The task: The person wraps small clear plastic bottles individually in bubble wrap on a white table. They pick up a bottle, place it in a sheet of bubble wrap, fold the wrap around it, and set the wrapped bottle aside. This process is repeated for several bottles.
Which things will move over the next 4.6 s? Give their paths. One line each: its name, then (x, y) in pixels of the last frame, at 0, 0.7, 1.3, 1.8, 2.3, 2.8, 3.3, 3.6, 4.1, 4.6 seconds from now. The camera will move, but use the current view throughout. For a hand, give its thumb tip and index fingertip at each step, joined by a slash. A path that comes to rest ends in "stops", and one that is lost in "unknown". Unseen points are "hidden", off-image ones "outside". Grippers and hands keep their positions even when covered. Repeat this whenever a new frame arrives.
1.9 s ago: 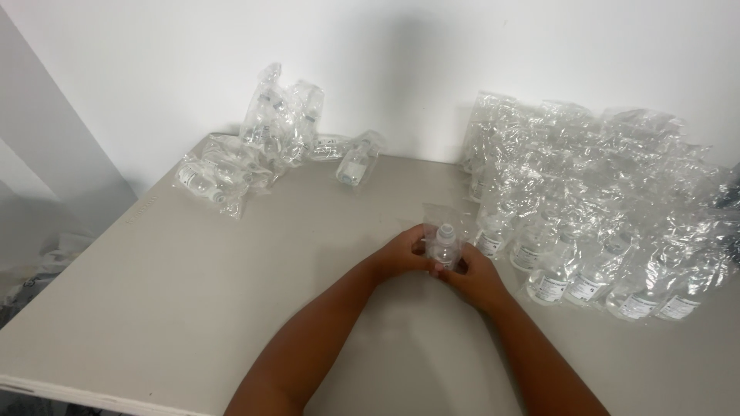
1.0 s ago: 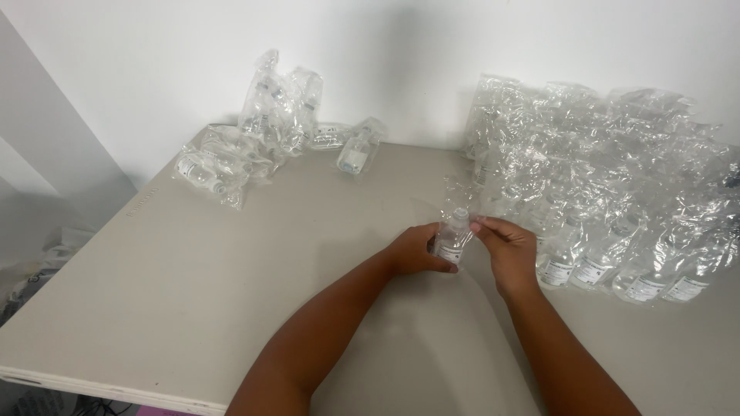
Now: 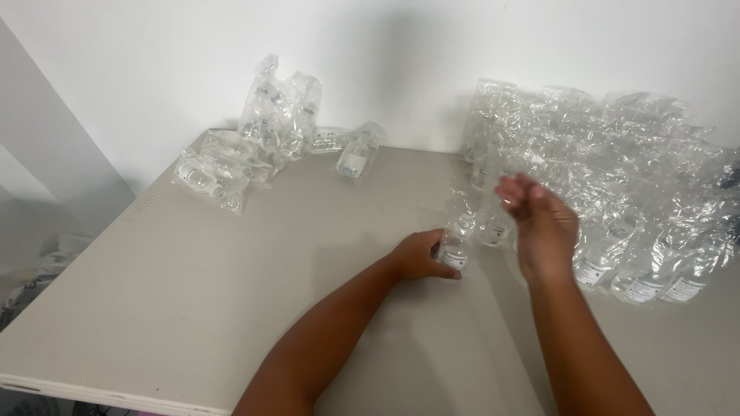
small clear bottle in plastic wrap: (458, 240) (441, 201) (438, 193) (441, 194) (447, 197) (443, 197) (442, 194) (444, 197) (448, 203) (480, 242)
left hand: (456, 279)/(457, 243) (452, 235)/(447, 221) (454, 220)/(447, 209) (456, 219)/(449, 206) (463, 224)/(456, 208) (460, 223)/(453, 207) (456, 220)/(450, 207) (459, 220)/(453, 203) (455, 232)/(451, 212) (480, 279)/(477, 251)
right hand: (534, 188)/(517, 179) (463, 252)/(458, 252) (469, 249)/(465, 253) (457, 246)/(452, 251) (446, 249)/(439, 249) (444, 253)/(436, 257) (460, 243)/(456, 240) (458, 243)/(460, 252) (460, 250)/(456, 240) (498, 220)/(497, 214)

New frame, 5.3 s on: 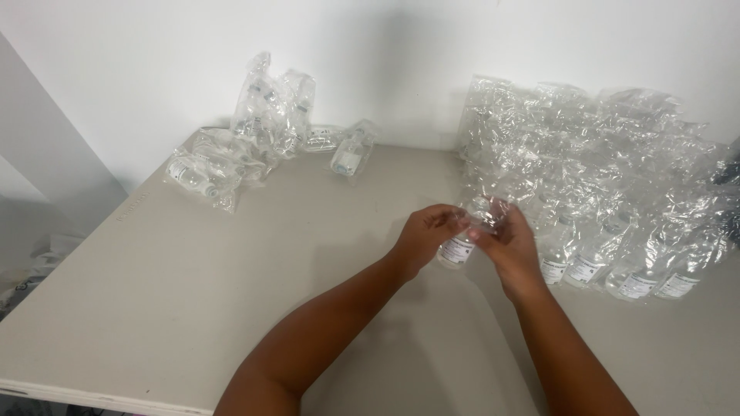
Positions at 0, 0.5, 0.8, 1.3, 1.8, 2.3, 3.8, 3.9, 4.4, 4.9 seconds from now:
small clear bottle in plastic wrap: (464, 239) (457, 227) (449, 234) (445, 234) (441, 237) (443, 240) (442, 243) stops
left hand: (464, 224)/(467, 217) (451, 207)/(459, 211) (446, 201)/(452, 200) (440, 190)/(445, 192) (425, 172)/(430, 171) (457, 241)/(464, 212) (456, 203)/(466, 201) (455, 198)/(464, 199) (446, 180)/(462, 189) (440, 233)/(441, 199)
right hand: (474, 229)/(482, 204) (443, 253)/(445, 232) (438, 262)/(442, 244) (437, 263)/(438, 244) (434, 267)/(435, 245) (437, 271)/(437, 245) (434, 274)/(435, 247) (432, 274)/(435, 246) (430, 276)/(432, 246) (431, 278)/(436, 252)

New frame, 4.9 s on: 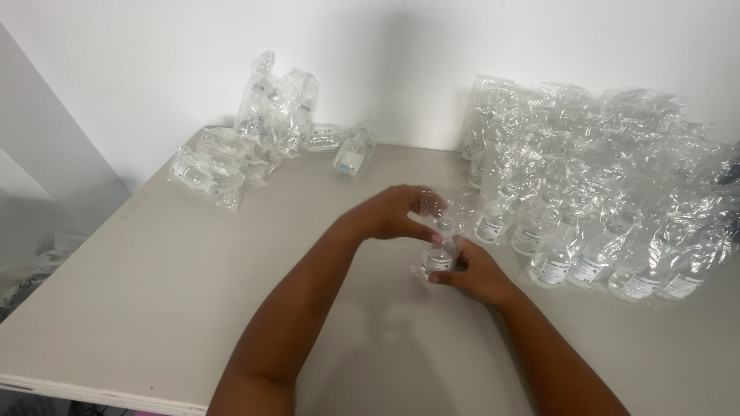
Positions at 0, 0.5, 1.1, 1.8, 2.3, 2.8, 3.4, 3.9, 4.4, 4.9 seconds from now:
small clear bottle in plastic wrap: (441, 247) (444, 241) (443, 242) (442, 241) (437, 240) (437, 245) (436, 247) (432, 253) (426, 253) (456, 224)
left hand: (443, 233)/(444, 199) (447, 207)/(445, 208) (438, 188)/(442, 188) (454, 212)/(451, 210) (446, 186)/(448, 198) (432, 167)/(441, 181) (468, 203)/(446, 201) (461, 187)/(431, 205) (444, 167)/(417, 186) (444, 198)/(425, 181)
right hand: (433, 278)/(438, 252) (432, 271)/(438, 244) (434, 271)/(436, 243) (434, 273)/(437, 248) (432, 274)/(433, 247) (430, 277)/(432, 246) (430, 278)/(440, 243) (429, 286)/(427, 248) (426, 287)/(425, 254) (440, 250)/(445, 228)

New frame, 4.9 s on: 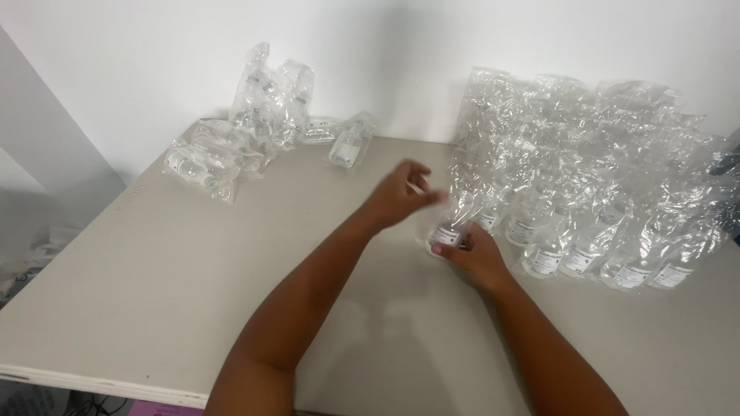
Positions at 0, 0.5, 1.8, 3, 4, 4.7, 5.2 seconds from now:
left hand: (442, 195)/(423, 178) (442, 255)/(444, 222) (445, 269)/(453, 231) stops
right hand: (437, 248)/(442, 226) (447, 249)/(453, 224) (489, 218)/(490, 210) (481, 226)/(481, 215) (509, 206)/(502, 206) (489, 213)/(490, 197) (440, 193)/(450, 176)

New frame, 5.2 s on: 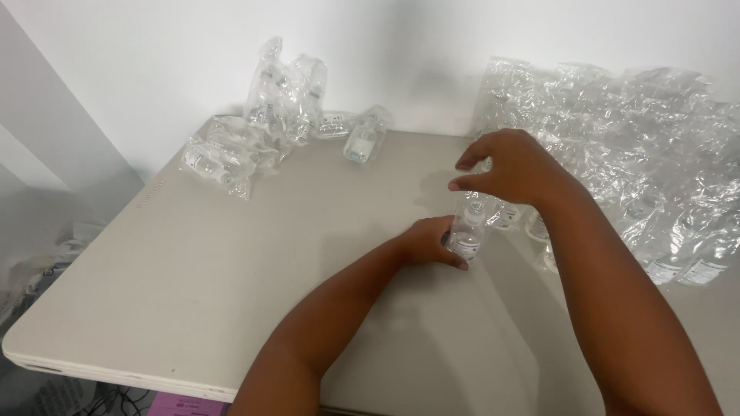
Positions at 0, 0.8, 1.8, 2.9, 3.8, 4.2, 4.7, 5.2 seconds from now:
left hand: (463, 270)/(469, 229) (463, 269)/(472, 230) (463, 222)/(468, 209) (466, 255)/(472, 225) stops
right hand: (455, 188)/(465, 170) (505, 190)/(503, 175) (501, 202)/(500, 190) (481, 208)/(485, 200) (477, 213)/(482, 197) (474, 218)/(479, 203) (475, 221)/(479, 204) (468, 215)/(468, 198)

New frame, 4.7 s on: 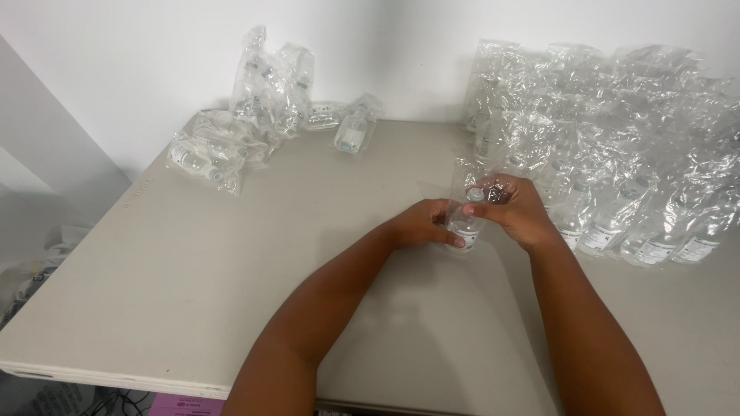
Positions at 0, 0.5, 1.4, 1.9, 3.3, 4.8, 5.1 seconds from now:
small clear bottle in plastic wrap: (467, 218) (465, 219) (466, 220) (466, 218) (459, 195) (445, 166) (452, 175)
left hand: (459, 246)/(467, 214) (461, 245)/(468, 213) (460, 247)/(468, 212) (459, 251)/(465, 212) (461, 229)/(458, 204) (453, 198)/(448, 184) (457, 206)/(453, 183)
right hand: (468, 208)/(471, 192) (460, 203)/(460, 186) (545, 147)/(528, 142) (472, 211)/(480, 204) (476, 230)/(476, 209) (465, 223)/(462, 223) (470, 212)/(466, 213)

